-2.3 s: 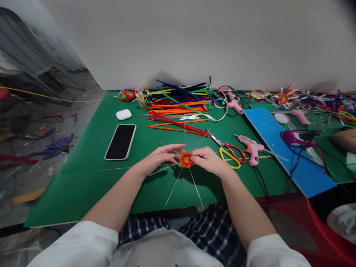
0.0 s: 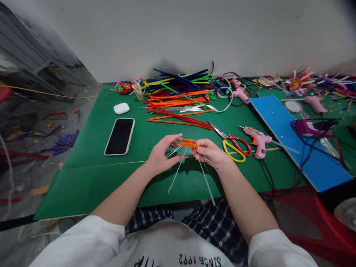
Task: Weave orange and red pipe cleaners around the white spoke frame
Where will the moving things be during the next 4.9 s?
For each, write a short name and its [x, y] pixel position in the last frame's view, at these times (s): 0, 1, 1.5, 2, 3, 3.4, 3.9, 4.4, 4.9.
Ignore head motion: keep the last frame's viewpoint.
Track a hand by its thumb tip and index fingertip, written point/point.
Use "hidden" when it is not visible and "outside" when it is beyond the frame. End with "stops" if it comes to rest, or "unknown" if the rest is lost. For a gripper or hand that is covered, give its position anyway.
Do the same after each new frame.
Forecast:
white spoke frame with orange woven center: [189, 144] [183, 140] stops
left hand: [183, 156]/[182, 135] [178, 150]/[176, 137] [179, 148]/[178, 133] [177, 147]/[178, 134] [180, 149]/[181, 136] stops
right hand: [196, 149]/[195, 152] [189, 145]/[186, 147] [191, 147]/[186, 145] [196, 143]/[193, 140] [191, 144]/[194, 139] [191, 143]/[195, 139] [191, 145]/[196, 141] [191, 142]/[195, 141] [190, 143]/[192, 142]

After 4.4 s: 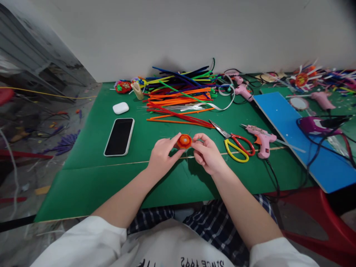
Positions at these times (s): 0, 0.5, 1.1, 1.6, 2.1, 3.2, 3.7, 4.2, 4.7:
white spoke frame with orange woven center: [184, 141] [184, 141] [183, 142] [182, 142] [183, 142] [184, 142] [184, 142] [192, 139] [198, 139]
left hand: [184, 150]/[182, 134] [182, 149]/[182, 135] [182, 150]/[181, 135] [181, 149]/[181, 135] [181, 149]/[179, 133] [184, 150]/[183, 137] [183, 150]/[183, 137] [166, 147]/[178, 137] [158, 142]/[165, 134]
right hand: [192, 142]/[196, 141] [191, 143]/[193, 142] [190, 143]/[193, 142] [190, 144]/[191, 143] [188, 146]/[191, 141] [189, 146]/[191, 140] [190, 144]/[193, 139] [200, 142]/[203, 139] [207, 142]/[207, 139]

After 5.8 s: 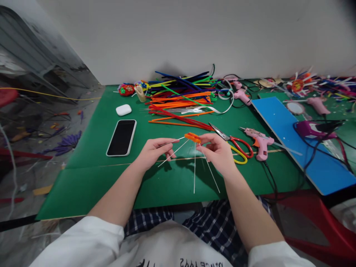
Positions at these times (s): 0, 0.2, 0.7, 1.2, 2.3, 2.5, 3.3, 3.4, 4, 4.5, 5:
white spoke frame with orange woven center: [192, 138] [194, 139] [191, 142] [179, 150] [179, 150] [179, 150] [179, 151] [180, 151] [180, 153] [180, 150] [182, 151]
left hand: [173, 145]/[179, 141] [175, 147]/[181, 144] [183, 155]/[186, 141] [185, 150]/[185, 148] [186, 150]/[185, 150] [186, 150]/[183, 152] [187, 151]/[185, 151] [187, 151]/[185, 149] [184, 153]/[185, 154] [186, 149]/[185, 149] [182, 152]/[188, 141]
right hand: [197, 147]/[199, 139] [200, 144]/[200, 139] [195, 143]/[196, 145] [187, 152]/[186, 152] [186, 153]/[188, 153] [185, 154]/[188, 154] [186, 154]/[188, 153] [185, 154]/[188, 152] [184, 155]/[186, 157] [188, 150]/[187, 153] [187, 151]/[187, 155]

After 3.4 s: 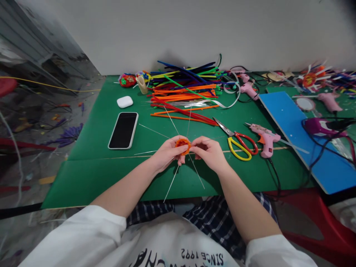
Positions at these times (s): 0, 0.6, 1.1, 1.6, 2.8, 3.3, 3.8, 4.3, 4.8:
white spoke frame with orange woven center: [183, 146] [183, 148] [183, 145] [185, 145] [184, 150] [183, 148] [170, 131] [170, 132] [169, 127]
red pipe cleaner: hidden hidden hidden hidden hidden hidden hidden [186, 114] [186, 71]
left hand: [191, 146]/[189, 144] [188, 148]/[188, 149] [189, 144]/[188, 144] [185, 147]/[192, 135] [189, 145]/[189, 145] [188, 144]/[188, 144] [174, 126]/[173, 128] [173, 127]/[173, 129] [168, 120]/[174, 121]
right hand: [189, 149]/[191, 147] [188, 150]/[190, 152] [191, 145]/[191, 148] [191, 145]/[190, 150] [189, 149]/[192, 154] [189, 145]/[190, 148] [198, 120]/[196, 122] [181, 113]/[180, 112] [187, 88]/[188, 90]

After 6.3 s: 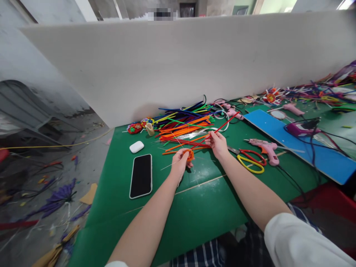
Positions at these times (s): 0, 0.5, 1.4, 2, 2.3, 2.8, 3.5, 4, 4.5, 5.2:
red pipe cleaner: [217, 131] [218, 131] [222, 132] [221, 132] [220, 131] [220, 132] [216, 133] [218, 135] [209, 135] [212, 141]
right hand: [211, 130]/[210, 133] [211, 131]/[210, 133] [214, 131]/[212, 133] [216, 130]/[212, 133] [215, 130]/[212, 133] [214, 130]/[212, 134] [204, 137]/[202, 138] [195, 146]/[193, 148] [198, 142]/[196, 146] [193, 151]/[193, 151]

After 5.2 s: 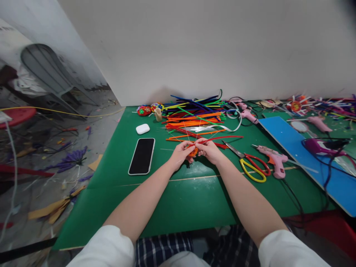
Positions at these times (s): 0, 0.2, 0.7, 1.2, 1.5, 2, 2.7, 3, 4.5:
red pipe cleaner: [218, 138] [217, 137] [215, 135] [213, 135] [212, 135] [209, 136] [212, 134] [211, 135] [225, 149]

